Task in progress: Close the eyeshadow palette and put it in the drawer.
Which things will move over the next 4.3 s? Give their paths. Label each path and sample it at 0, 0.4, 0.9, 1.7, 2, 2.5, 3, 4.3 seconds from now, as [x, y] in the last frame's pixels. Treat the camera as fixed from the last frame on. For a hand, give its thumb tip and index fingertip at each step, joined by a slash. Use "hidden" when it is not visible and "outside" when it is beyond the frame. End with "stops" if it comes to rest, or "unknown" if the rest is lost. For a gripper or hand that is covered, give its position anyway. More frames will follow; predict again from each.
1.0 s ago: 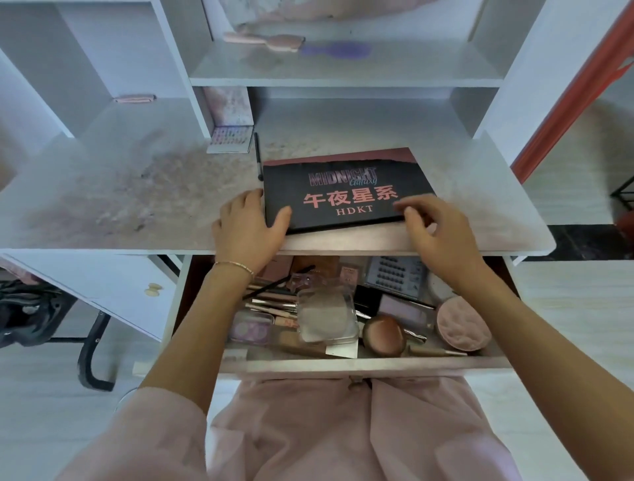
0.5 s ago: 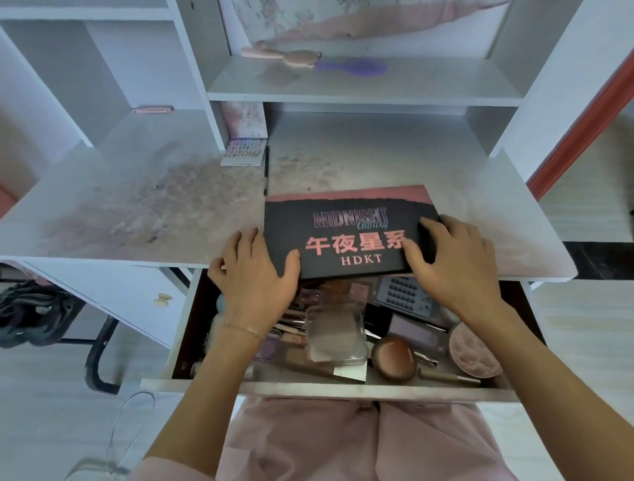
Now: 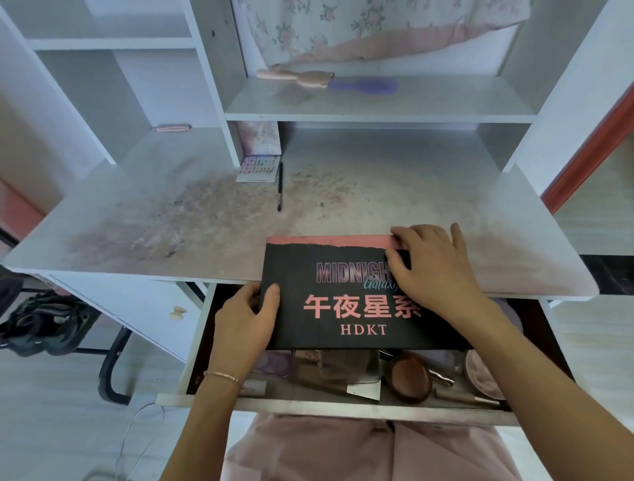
black and pink eyeshadow palette: [359, 292] [369, 339] [344, 366] [345, 333] [358, 311] [364, 312] [364, 312] hidden
white desk drawer: [371, 362] [371, 362] [371, 362] [371, 362] [371, 362] [367, 364] [370, 345] [375, 308]
left hand: [274, 282]/[278, 284] [273, 309]/[282, 317] [251, 317]/[262, 330] [278, 304]/[277, 310] [283, 312]/[280, 298] [339, 419]/[331, 397] [339, 375]/[325, 357] [309, 349]/[313, 314]
right hand: [388, 245]/[392, 224] [368, 286]/[362, 266] [333, 339]/[322, 319] [336, 380]/[318, 329] [347, 344]/[337, 312] [369, 417]/[383, 406] [371, 375]/[404, 364] [406, 348]/[397, 313]

